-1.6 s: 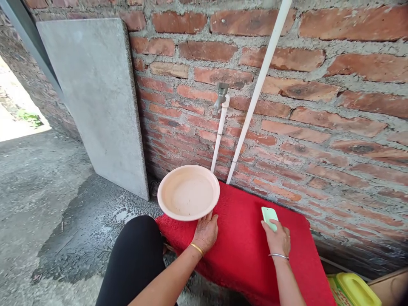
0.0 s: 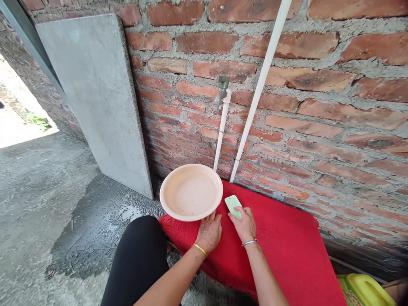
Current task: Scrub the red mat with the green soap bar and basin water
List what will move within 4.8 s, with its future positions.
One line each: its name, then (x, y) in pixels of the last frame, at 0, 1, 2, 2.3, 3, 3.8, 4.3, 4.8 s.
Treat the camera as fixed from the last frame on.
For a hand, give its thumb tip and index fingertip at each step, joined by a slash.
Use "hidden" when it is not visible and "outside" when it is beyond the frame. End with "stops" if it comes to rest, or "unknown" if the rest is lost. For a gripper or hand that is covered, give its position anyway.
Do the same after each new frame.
green soap bar: (235, 207) (232, 204) (233, 202) (249, 204) (242, 203) (279, 215) (234, 199) (276, 213)
right hand: (232, 213)/(234, 209) (229, 211)/(232, 207) (231, 209)/(233, 205) (245, 210)/(249, 208) (238, 210)/(241, 207) (272, 216)/(278, 217) (232, 206)/(234, 202) (271, 214)/(275, 214)

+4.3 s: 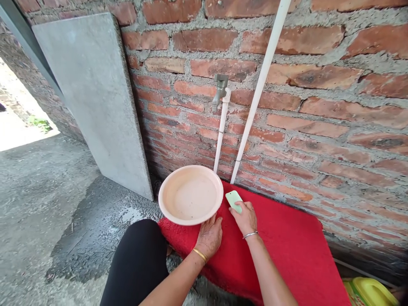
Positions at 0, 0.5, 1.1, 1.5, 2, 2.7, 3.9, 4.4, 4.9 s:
green soap bar: (235, 201) (279, 215) (248, 206) (265, 209) (267, 213) (259, 207) (258, 217) (272, 222) (241, 219)
right hand: (233, 208)/(235, 205) (273, 216)/(277, 216) (244, 211)/(248, 208) (259, 212)/(264, 211) (261, 216)/(266, 215) (254, 211)/(258, 209) (253, 221)/(257, 219) (265, 224)/(271, 224) (237, 225)/(240, 222)

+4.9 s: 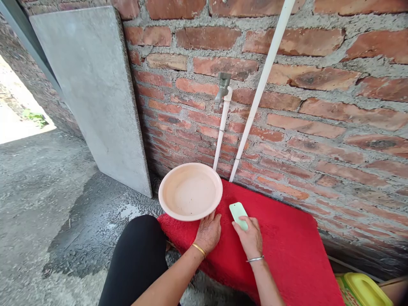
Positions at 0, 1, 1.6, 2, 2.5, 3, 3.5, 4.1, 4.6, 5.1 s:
green soap bar: (240, 216) (247, 222) (252, 223) (268, 227) (252, 227) (252, 226) (271, 231) (245, 230) (247, 230) (251, 230)
right hand: (236, 221)/(238, 219) (241, 226)/(245, 226) (247, 226)/(250, 225) (262, 229)/(266, 229) (246, 230)/(249, 229) (246, 230)/(250, 229) (265, 234)/(269, 233) (240, 237)/(243, 234) (242, 237)/(245, 233) (245, 235)/(250, 233)

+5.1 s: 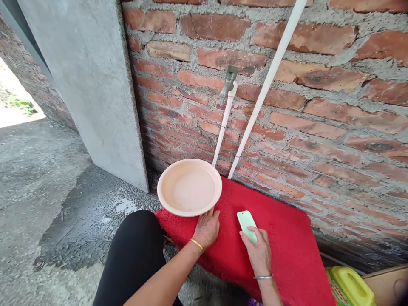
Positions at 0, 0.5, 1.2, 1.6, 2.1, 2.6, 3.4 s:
green soap bar: (248, 226) (279, 234) (242, 229) (293, 248) (251, 242) (260, 241) (243, 241)
right hand: (243, 231)/(246, 229) (272, 235)/(277, 235) (239, 235)/(241, 232) (285, 246)/(287, 246) (247, 250)/(249, 245) (255, 248)/(256, 244) (239, 249)/(241, 245)

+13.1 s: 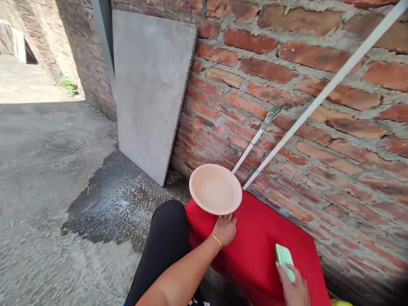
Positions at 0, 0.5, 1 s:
green soap bar: (286, 262) (269, 257) (262, 258)
right hand: (279, 261)/(284, 263) (265, 262)/(267, 258) (259, 263)/(260, 259)

